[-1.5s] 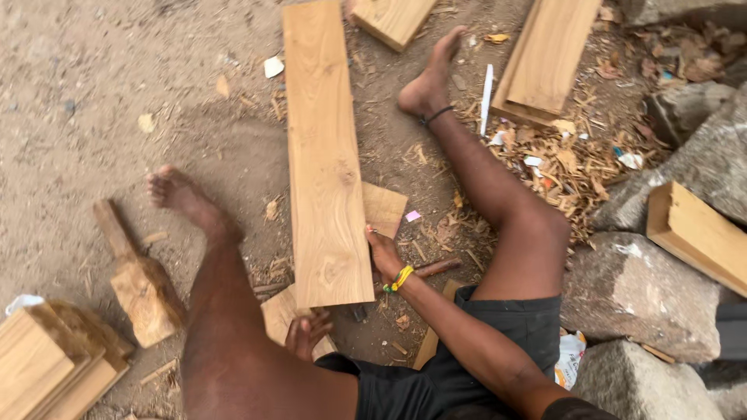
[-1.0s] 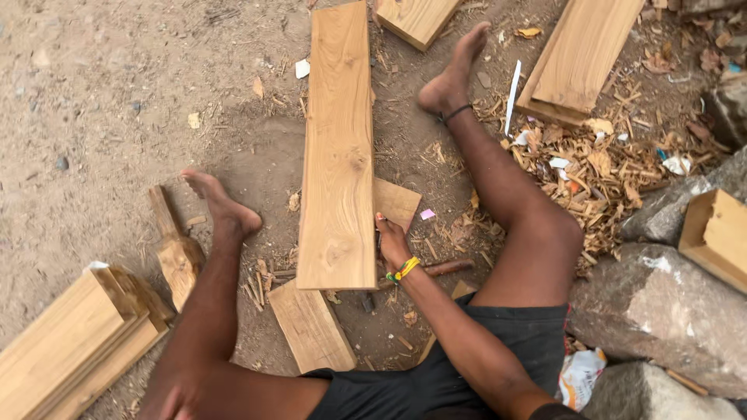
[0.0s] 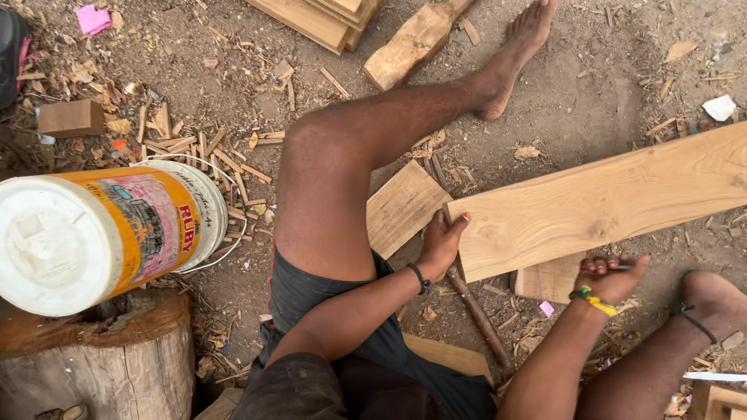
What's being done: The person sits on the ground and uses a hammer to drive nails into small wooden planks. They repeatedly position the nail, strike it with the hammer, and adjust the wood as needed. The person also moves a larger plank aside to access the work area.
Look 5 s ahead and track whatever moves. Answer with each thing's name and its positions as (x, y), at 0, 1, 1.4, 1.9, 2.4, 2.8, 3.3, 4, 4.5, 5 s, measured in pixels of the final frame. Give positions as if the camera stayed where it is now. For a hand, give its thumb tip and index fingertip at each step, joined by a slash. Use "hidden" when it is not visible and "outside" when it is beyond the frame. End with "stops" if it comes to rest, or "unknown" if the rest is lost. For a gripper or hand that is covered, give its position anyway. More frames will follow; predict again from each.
wide wooden plank with knots: (613, 196) (641, 241) outside outside outside outside outside hidden hidden hidden
small metal punch: (614, 267) hidden hidden hidden hidden outside outside hidden hidden hidden
left hand: (468, 217)/(464, 217) (465, 255)/(452, 236) (522, 307)/(510, 278) outside outside outside outside outside (639, 177)/(654, 152) (420, 145)/(415, 133)
right hand: (644, 261)/(620, 261) (669, 262)/(655, 249) outside outside outside outside outside outside outside outside

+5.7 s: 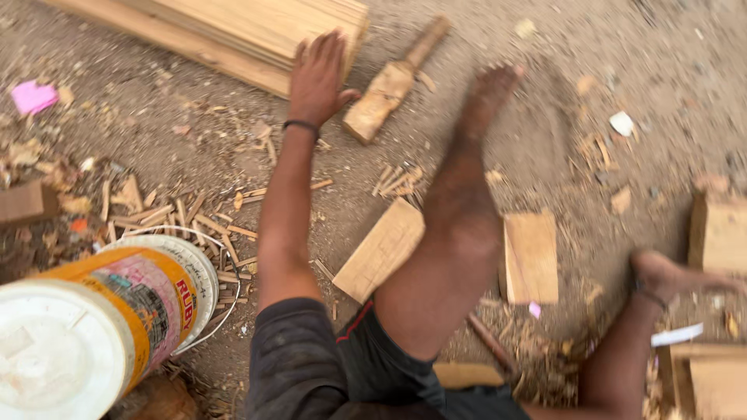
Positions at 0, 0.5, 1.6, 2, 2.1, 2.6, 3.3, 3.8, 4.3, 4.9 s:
long straight-grained wooden plank: (263, 18) (274, 18) (295, 96) (283, 106) (286, 104) (358, 179) (466, 262) (467, 259) (430, 251) (430, 255)
small metal punch: hidden hidden hidden hidden hidden hidden (584, 271) (580, 288) (575, 306) (575, 319)
left hand: (359, 97)/(340, 36) (315, 76)/(326, 40) (387, 255)/(395, 233) (380, 260)/(381, 226) (377, 239)/(386, 198) (375, 209)/(370, 186) (416, 272)/(412, 262) (384, 256)/(381, 245) (323, 236)/(325, 226) (321, 262)/(323, 240)
right hand: (679, 241)/outside (681, 246)/(732, 296) (734, 243)/outside (661, 265)/(665, 285) (632, 271)/(637, 286) (507, 303)/(513, 285) (571, 260)/(591, 250) (589, 284)/(585, 277) (581, 298)/(578, 291) (569, 312)/(572, 309)

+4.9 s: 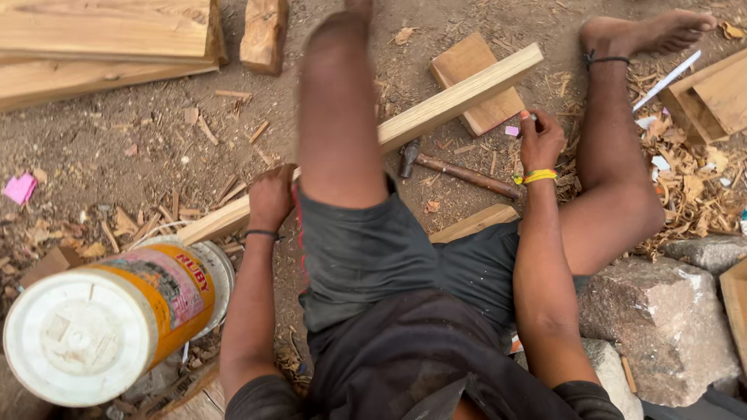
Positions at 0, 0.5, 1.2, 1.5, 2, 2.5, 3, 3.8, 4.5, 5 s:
long straight-grained wooden plank: (383, 135) (347, 147) (388, 140) stops
hammer with wooden handle: (456, 171) (456, 171) (456, 171) (456, 171) (456, 171) (456, 171) (441, 174) (532, 175) (600, 181) (628, 96)
small metal punch: (532, 120) (500, 171) (506, 143) (498, 138) (513, 119) (487, 84) (484, 219) (452, 197) (518, 54) (526, 69)
left hand: (298, 188)/(291, 170) (303, 186)/(288, 158) (284, 153)/(271, 134) (405, 89)/(392, 67) (511, 123)/(515, 101) (484, 92)/(490, 77) (477, 224)/(481, 222) (450, 207)/(451, 209) (524, 58)/(525, 53) (528, 75)/(530, 67)
right hand: (523, 116)/(527, 115) (502, 156)/(506, 153) (517, 131)/(517, 127) (511, 126)/(510, 123) (515, 115)/(516, 113) (454, 185)/(467, 165) (451, 185)/(459, 171) (526, 209)/(525, 198) (561, 200)/(566, 204) (586, 145)/(595, 140)

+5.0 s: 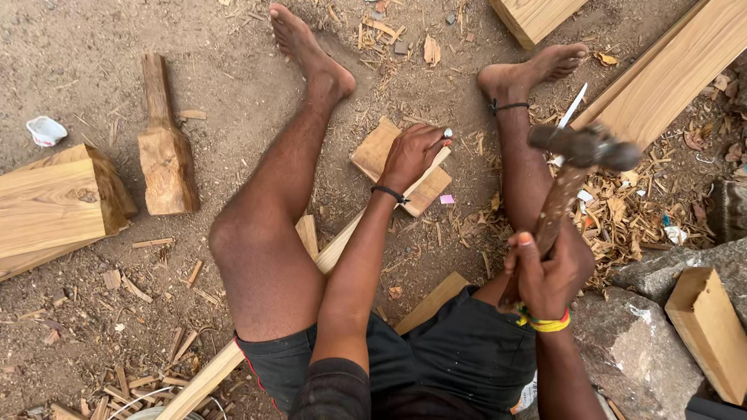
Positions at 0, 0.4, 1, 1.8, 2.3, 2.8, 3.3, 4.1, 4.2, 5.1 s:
hammer with wooden handle: (554, 210) (663, 227) (550, 185) (511, 178) (687, 264) (520, 191) (677, 251) (588, 202) (638, 238) (584, 194)
right hand: (526, 234)/(534, 220) (597, 222)/(608, 203) (525, 211)/(529, 205) (500, 217)/(510, 217) (665, 254)/(664, 239) (510, 217)/(519, 209) (655, 242)/(653, 228) (553, 226)/(555, 222) (600, 242)/(598, 231) (549, 217)/(549, 213)

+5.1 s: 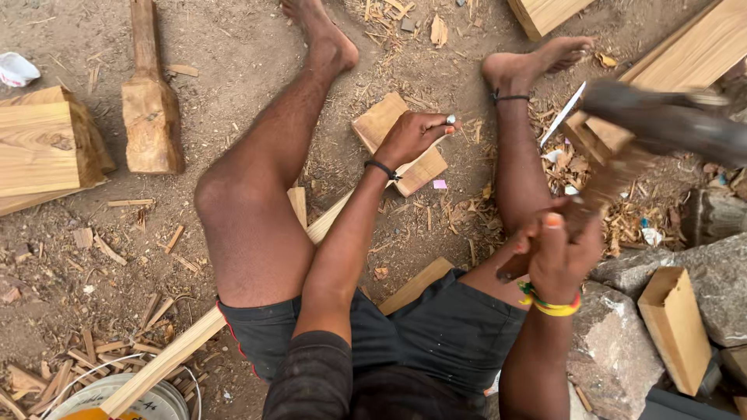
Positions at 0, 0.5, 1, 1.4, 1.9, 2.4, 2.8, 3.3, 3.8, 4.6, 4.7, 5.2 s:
hammer with wooden handle: (598, 192) (524, 161) (486, 242) (541, 232) (586, 234) (597, 183) (554, 179) (702, 265) (530, 179) (501, 180) (510, 190) (695, 283)
small metal punch: (447, 121) (456, 115) (425, 114) (416, 102) (437, 112) (447, 115) (443, 111) (446, 115) (450, 119) (450, 118) (436, 116) (431, 112)
left hand: (451, 130)/(454, 123) (454, 129)/(455, 123) (427, 117)/(430, 106) (420, 109)/(423, 99) (440, 122)/(439, 112) (444, 123)/(447, 112) (444, 121)/(446, 113) (447, 123)/(449, 112) (454, 126)/(448, 122) (443, 125)/(445, 119) (437, 124)/(438, 114) (434, 118)/(433, 110)
right hand: (554, 214)/(554, 210) (511, 193)/(525, 189) (469, 251)/(475, 242) (494, 249)/(499, 248) (524, 265)/(539, 260) (542, 219)/(567, 216) (510, 227)/(534, 219) (634, 241)/(658, 234) (504, 223)/(521, 223) (487, 224)/(505, 219) (494, 227)/(511, 223) (636, 256)/(650, 251)

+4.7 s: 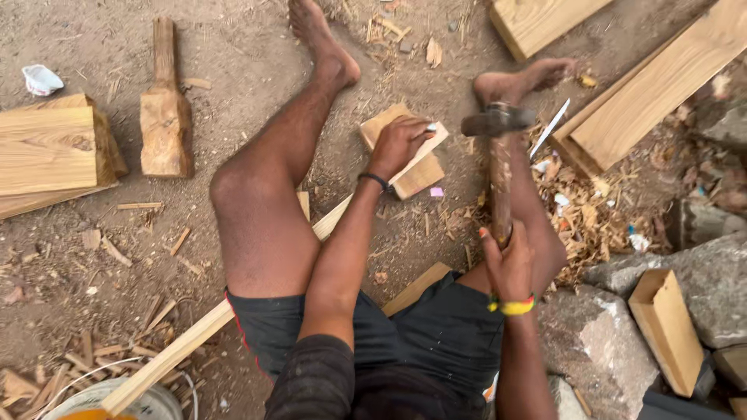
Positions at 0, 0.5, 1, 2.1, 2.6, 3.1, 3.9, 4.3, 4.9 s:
hammer with wooden handle: (501, 192) (669, 255) (473, 185) (513, 176) (675, 260) (512, 183) (493, 162) (583, 196) (635, 224)
right hand: (488, 227)/(504, 223) (616, 234)/(628, 231) (468, 223)/(484, 218) (491, 218)/(507, 212) (625, 253)/(644, 233) (491, 225)/(505, 221) (492, 210)/(512, 204) (530, 236)/(543, 236) (568, 223)/(581, 222)

